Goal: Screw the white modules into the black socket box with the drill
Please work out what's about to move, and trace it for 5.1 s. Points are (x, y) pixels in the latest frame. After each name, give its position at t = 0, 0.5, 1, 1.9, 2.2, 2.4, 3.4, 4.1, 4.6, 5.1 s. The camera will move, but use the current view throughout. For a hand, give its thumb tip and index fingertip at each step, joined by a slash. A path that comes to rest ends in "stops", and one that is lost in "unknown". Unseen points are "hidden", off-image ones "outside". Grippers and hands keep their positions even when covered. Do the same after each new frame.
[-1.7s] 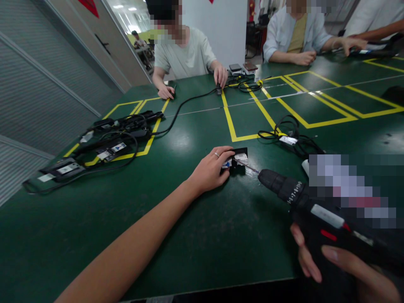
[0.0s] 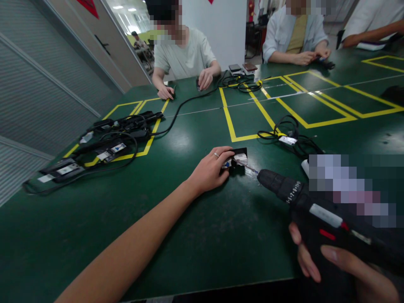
black cordless drill: (326, 225) (326, 225) (321, 230) (316, 245) (316, 242) (316, 241) (316, 234) stops
right hand: (295, 243)/(269, 236) (296, 244)/(270, 236) (292, 250)/(266, 242) (282, 268)/(258, 246) unknown

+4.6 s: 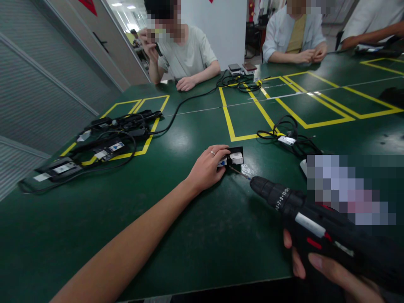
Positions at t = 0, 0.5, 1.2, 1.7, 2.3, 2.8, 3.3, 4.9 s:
right hand: (279, 251)/(264, 241) (280, 249)/(261, 244) (282, 246)/(263, 237) (282, 248)/(263, 239) (281, 250)/(272, 224) unknown

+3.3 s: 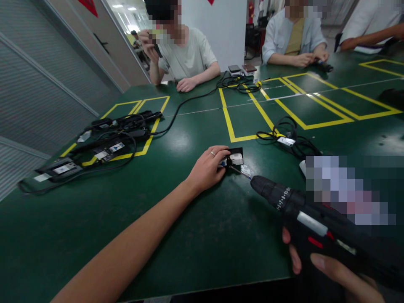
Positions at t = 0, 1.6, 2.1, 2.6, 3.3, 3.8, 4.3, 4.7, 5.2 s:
black cordless drill: (315, 232) hidden hidden hidden (318, 217) (321, 214) (319, 210) stops

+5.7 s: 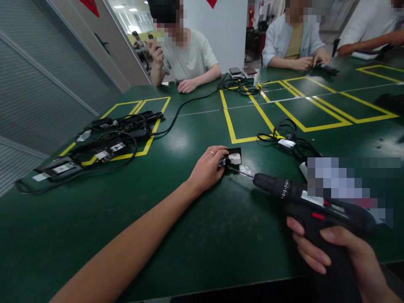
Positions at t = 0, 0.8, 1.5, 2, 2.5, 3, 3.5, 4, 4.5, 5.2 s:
right hand: (292, 232)/(271, 232) (292, 234)/(272, 232) (292, 234)/(273, 233) (292, 232)/(270, 224) (292, 231)/(273, 228) (291, 234)/(272, 234) (291, 231)/(272, 233) (291, 232)/(274, 233) (291, 233)/(272, 232) (291, 233)/(271, 232)

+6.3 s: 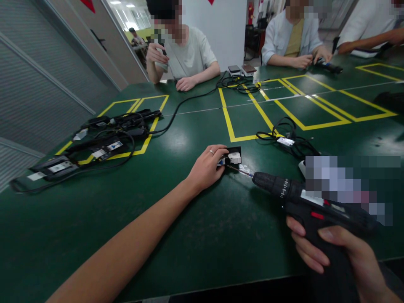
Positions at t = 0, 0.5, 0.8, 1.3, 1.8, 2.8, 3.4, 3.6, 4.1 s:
left hand: (192, 165)/(200, 155) (198, 167)/(200, 155) stops

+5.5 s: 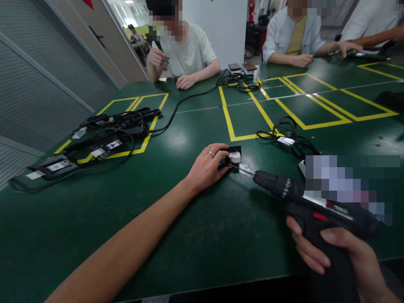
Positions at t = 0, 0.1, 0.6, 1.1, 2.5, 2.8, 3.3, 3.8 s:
black cordless drill: (320, 210) (322, 211) (336, 216) (347, 227) (260, 188) (253, 191) (261, 199) (261, 199)
small black plastic piece: hidden hidden (215, 147) (189, 151) hidden (109, 190) stops
left hand: (200, 166)/(200, 157) (200, 167)/(200, 157) (190, 156)/(186, 145) (160, 162)/(157, 149) (95, 185)/(102, 167) (157, 167)/(160, 152) (187, 165)/(195, 156) (194, 170)/(190, 156)
right hand: (292, 234)/(269, 232) (293, 232)/(270, 230) (305, 236)/(279, 228) (287, 232)/(286, 189) (246, 212)/(229, 173) (234, 212)/(220, 174) (194, 159)/(191, 148) (195, 161)/(191, 153)

